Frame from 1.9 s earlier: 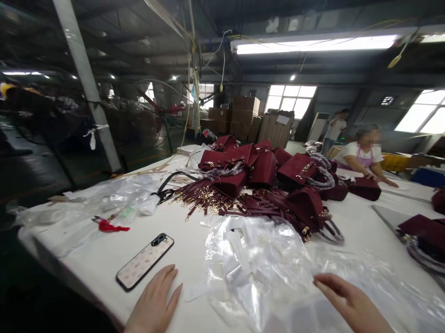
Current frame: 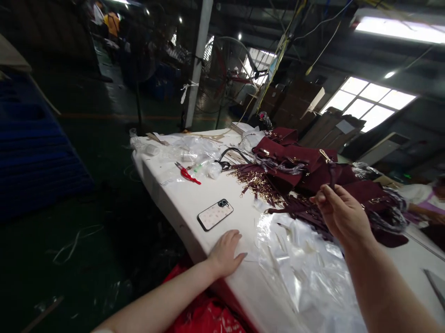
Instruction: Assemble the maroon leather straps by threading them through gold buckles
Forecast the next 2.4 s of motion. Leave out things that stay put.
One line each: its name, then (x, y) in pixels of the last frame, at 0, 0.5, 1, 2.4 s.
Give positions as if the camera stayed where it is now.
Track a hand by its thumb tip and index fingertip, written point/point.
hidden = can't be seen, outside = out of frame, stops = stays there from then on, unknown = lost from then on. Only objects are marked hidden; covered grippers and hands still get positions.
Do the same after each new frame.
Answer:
short maroon strap with gold buckle: (332, 176) (304, 278) (290, 249) (190, 208)
left hand: (244, 253)/(243, 238) (323, 285)/(318, 293) (297, 225)/(296, 231) (202, 207)/(207, 200)
right hand: (324, 189)/(321, 192) (315, 252)/(301, 247) (290, 290)/(278, 278) (256, 191)/(258, 189)

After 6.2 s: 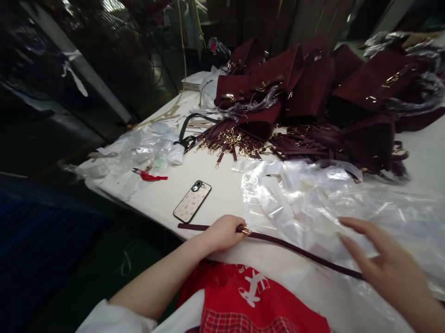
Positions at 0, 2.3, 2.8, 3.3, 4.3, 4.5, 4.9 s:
short maroon strap with gold buckle: (212, 228) (194, 217) (234, 232) (240, 231) (252, 229) (257, 231) (261, 231)
long maroon leather strap: (320, 260) (242, 213) (325, 296) (262, 233) (285, 264) (284, 260) (285, 256)
left hand: (245, 234)/(245, 238) (187, 185)/(203, 205) (252, 227)/(247, 237) (267, 242)/(264, 247) (260, 227)/(268, 224) (262, 231)/(271, 229) (268, 233)/(271, 226)

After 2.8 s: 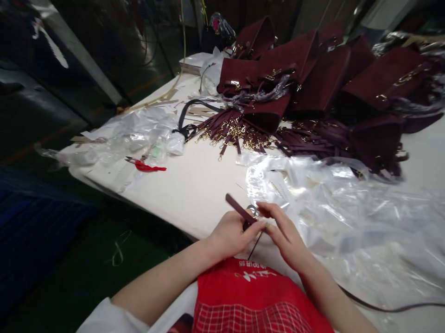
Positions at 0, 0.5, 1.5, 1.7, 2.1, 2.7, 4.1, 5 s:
short maroon strap with gold buckle: (245, 228) (251, 226) (264, 224) (268, 227) (274, 227) (257, 224) hidden (259, 240)
long maroon leather strap: (348, 294) (274, 229) (299, 260) (298, 256) (301, 253) (298, 254) (286, 250) (303, 282)
left hand: (265, 223)/(259, 233) (279, 238)/(274, 242) (273, 223)/(280, 219) (275, 227)/(283, 225) (283, 230)/(283, 222) (273, 231)/(268, 226) (277, 248)/(253, 248) (244, 230)/(227, 246)
right hand: (258, 224)/(252, 210) (278, 233)/(270, 220) (307, 225)/(294, 222) (303, 226)/(290, 220) (314, 224)/(304, 215) (301, 217)/(295, 237) (266, 250)/(266, 245) (293, 253)/(295, 245)

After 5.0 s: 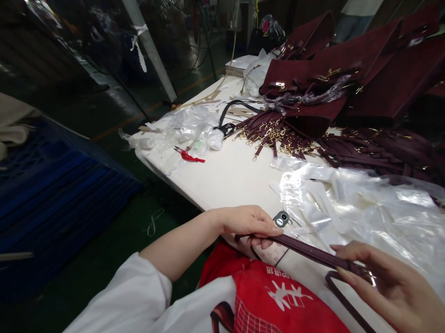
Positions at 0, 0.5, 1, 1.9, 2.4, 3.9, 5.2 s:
short maroon strap with gold buckle: (299, 247) (315, 239) (315, 240) (320, 246) (315, 246) (324, 243) (285, 219)
long maroon leather strap: (351, 308) (363, 315) (374, 321) (380, 331) outside (383, 309) (375, 302)
left hand: (288, 232)/(265, 243) (250, 233)/(252, 235) (256, 240)/(262, 239) (260, 250)/(266, 246) (273, 253)/(280, 253) (295, 241)/(296, 231) (329, 243)/(327, 214)

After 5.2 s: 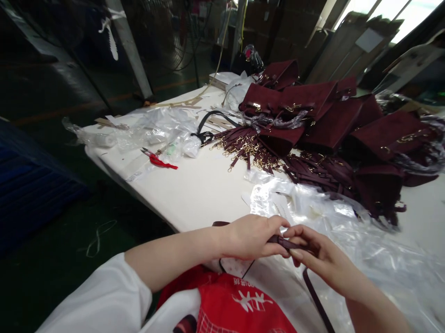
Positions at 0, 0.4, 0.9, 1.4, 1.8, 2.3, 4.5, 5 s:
short maroon strap with gold buckle: (254, 234) (274, 234) (182, 168) (156, 168) stops
long maroon leather strap: (320, 305) (336, 315) (325, 256) (271, 219) stops
long maroon leather strap: hidden hidden hidden hidden hidden hidden (238, 155) (259, 165)
left hand: (288, 255)/(287, 227) (292, 247)/(289, 229) (190, 159)/(189, 160) (212, 191)/(213, 179) (212, 191)/(213, 180) (211, 190)/(213, 181) (241, 166)/(237, 163) (262, 183)/(257, 190)
right hand: (290, 248)/(284, 240) (294, 244)/(295, 258) (349, 267)/(352, 282) (276, 257)/(269, 243) (269, 237)/(265, 225) (272, 233)/(268, 228) (272, 240)/(269, 230) (286, 232)/(277, 224)

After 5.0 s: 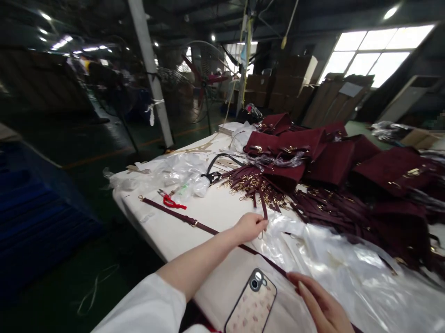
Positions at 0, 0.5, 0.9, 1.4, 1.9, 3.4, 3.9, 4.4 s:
long maroon leather strap: (264, 203) (288, 241) (313, 330) outside outside hidden (312, 314) (275, 285)
short maroon strap with gold buckle: hidden hidden hidden hidden hidden hidden (225, 206) (215, 201)
left hand: (268, 223)/(264, 231) (293, 296)/(294, 301) (305, 321)/(284, 321) (224, 232)/(209, 236) (262, 259)/(251, 265) unknown
right hand: (299, 285)/(289, 274) (303, 299)/(297, 308) outside unknown

